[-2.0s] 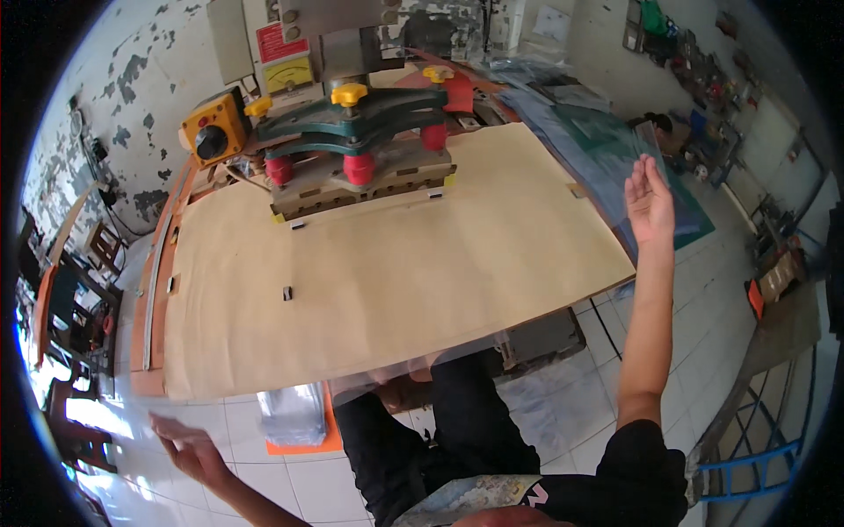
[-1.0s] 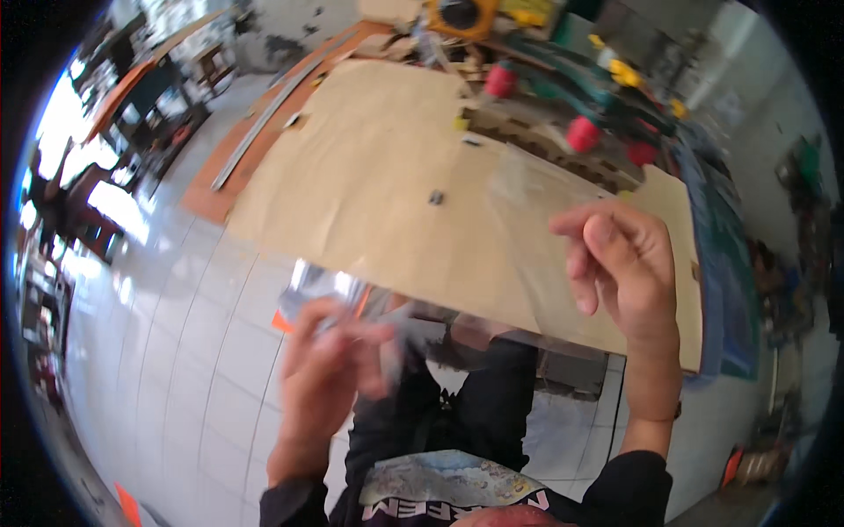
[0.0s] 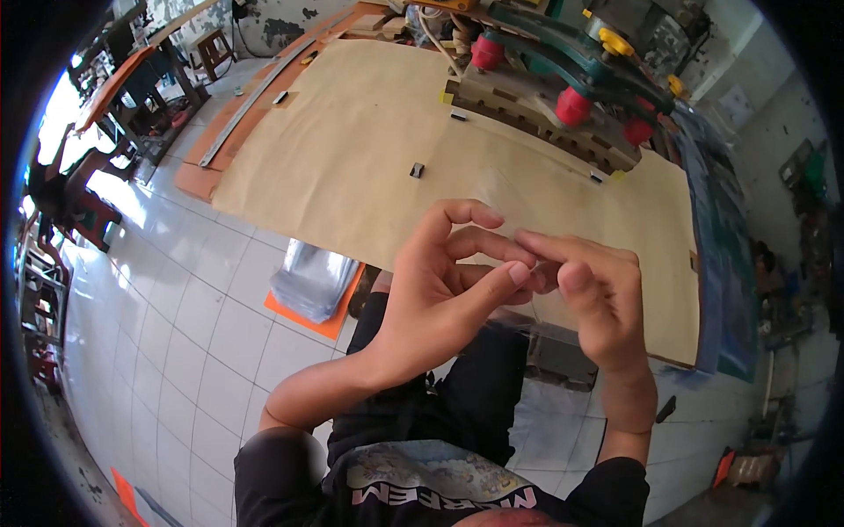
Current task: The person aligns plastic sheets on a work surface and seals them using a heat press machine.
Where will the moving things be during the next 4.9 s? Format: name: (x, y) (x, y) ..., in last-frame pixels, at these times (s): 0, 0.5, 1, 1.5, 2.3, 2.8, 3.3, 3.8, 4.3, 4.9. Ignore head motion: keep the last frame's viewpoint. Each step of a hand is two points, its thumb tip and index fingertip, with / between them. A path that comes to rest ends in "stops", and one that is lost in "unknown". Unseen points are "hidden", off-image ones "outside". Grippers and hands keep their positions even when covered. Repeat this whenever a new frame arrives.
long clear plastic strip: (514, 244) (525, 294) (461, 275) (510, 196) (515, 183) (534, 195) (517, 193) (503, 228) (469, 242) (469, 242)
left hand: (516, 270)/(495, 216) (515, 295)/(511, 242) (145, 190)/(156, 187) (288, 75)/(294, 93) (270, 77)/(278, 98) (270, 81)/(277, 93) (272, 80)/(275, 91) (273, 94)/(266, 105) (428, 142)/(428, 126) (446, 148)/(446, 133)
right hand: (561, 265)/(535, 239) (570, 273)/(562, 269) (761, 306)/(758, 298) (737, 274)/(732, 273) (732, 279)/(727, 277) (726, 269)/(725, 270) (721, 265)/(722, 268) (723, 281)/(725, 286) (623, 232)/(631, 207) (578, 232)/(589, 197)

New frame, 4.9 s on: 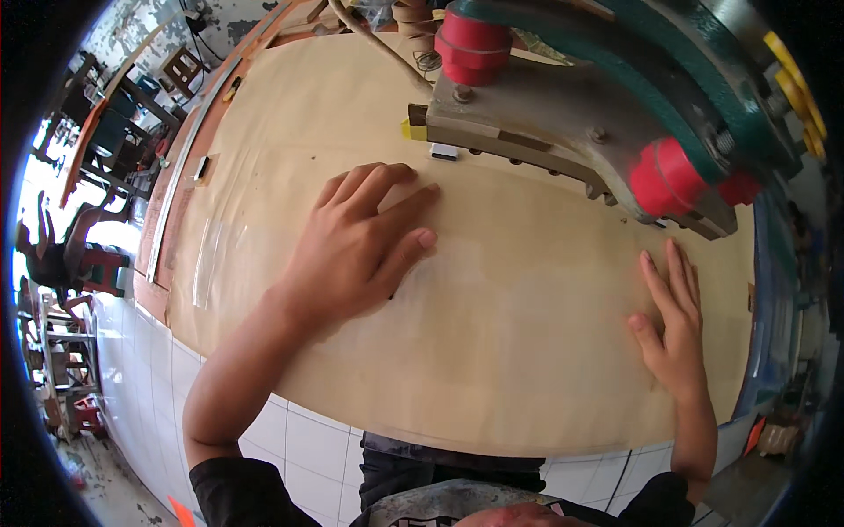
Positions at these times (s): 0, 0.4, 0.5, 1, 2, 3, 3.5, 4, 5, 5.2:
left hand: (429, 235)/(428, 194) (429, 233)/(428, 194) (420, 225)/(420, 193) (409, 205)/(420, 188) (409, 206)/(422, 187) (413, 210)/(422, 190) (412, 214)/(420, 189) (413, 211)/(423, 186) (207, 278)/(194, 257) (210, 269)/(196, 250)
right hand: (631, 316)/(649, 257) (633, 317)/(650, 258) (635, 313)/(649, 256) (645, 302)/(650, 257) (649, 299)/(655, 260) (646, 302)/(654, 264) (645, 305)/(655, 267) (647, 299)/(655, 265) (741, 341)/(758, 324) (744, 337)/(763, 317)

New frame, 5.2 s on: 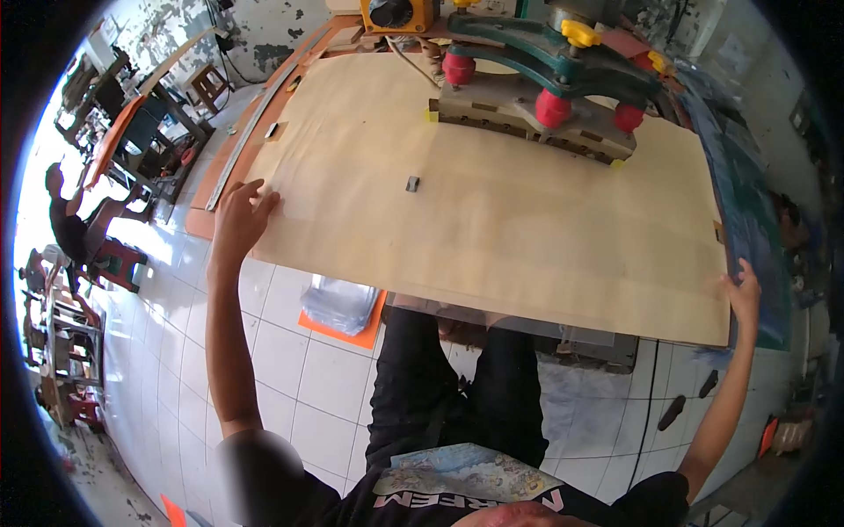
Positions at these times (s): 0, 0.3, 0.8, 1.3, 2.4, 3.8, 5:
long clear plastic strip: (498, 237) (499, 238) (498, 238) (501, 215) (504, 175) (507, 172) (513, 182)
left hand: (273, 194)/(262, 183) (281, 194)/(268, 182) (281, 191)/(269, 180) (254, 154)/(254, 159) (279, 126)/(273, 131) (269, 126)/(268, 124) (250, 135)/(257, 128)
right hand: (727, 278)/(743, 260) (730, 276)/(742, 258) (739, 264)/(740, 259) (752, 270)/(753, 260) (735, 227)/(735, 223) (734, 225)/(734, 224) (720, 229)/(719, 228)

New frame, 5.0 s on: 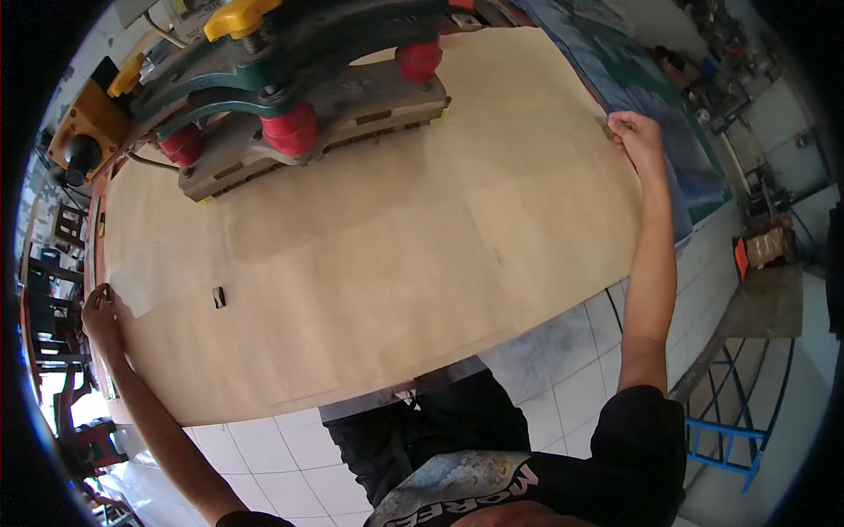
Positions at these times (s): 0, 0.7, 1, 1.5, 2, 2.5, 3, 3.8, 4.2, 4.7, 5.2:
long clear plastic strip: (340, 198) (344, 196) (344, 195) (345, 194) (318, 197) stops
right hand: (612, 121)/(610, 120) (617, 134)/(614, 125) (616, 134)/(612, 124) (618, 135)/(613, 125) (625, 132)/(618, 122) (636, 130)/(633, 122) (637, 131)/(633, 123) (634, 132)/(628, 123) (626, 130)/(624, 125) (620, 131)/(617, 124) (620, 131)/(618, 123)

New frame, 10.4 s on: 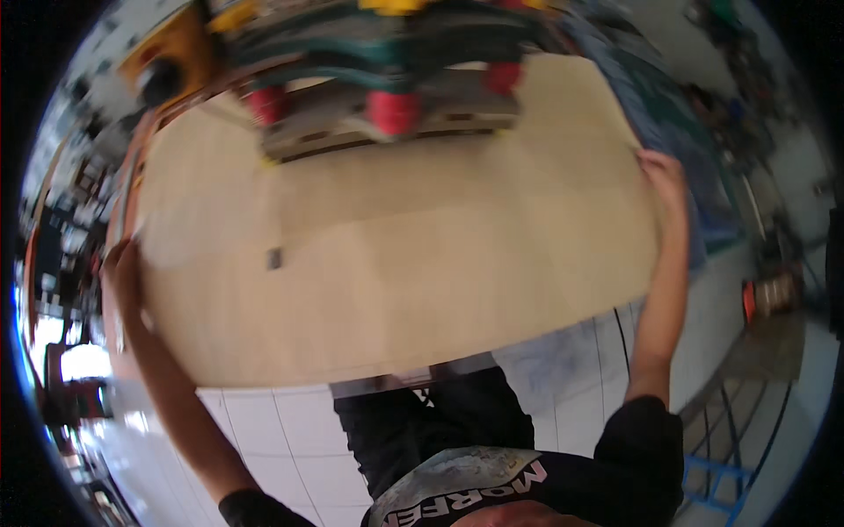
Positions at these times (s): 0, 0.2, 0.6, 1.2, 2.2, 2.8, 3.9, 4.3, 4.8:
long clear plastic strip: (393, 182) (419, 178) (418, 182) (385, 182) (386, 190) (388, 184) (418, 176) stops
left hand: (133, 243)/(132, 238) (139, 233)/(138, 229) (137, 233)/(137, 227) (144, 229)/(146, 222) (129, 234)/(130, 222) (146, 219)/(144, 229) stops
right hand: (645, 165)/(640, 157) (653, 172)/(647, 162) (652, 175)/(649, 166) (662, 171)/(659, 165) (654, 165)/(655, 163) (651, 162)/(653, 164) (650, 167)/(651, 169) stops

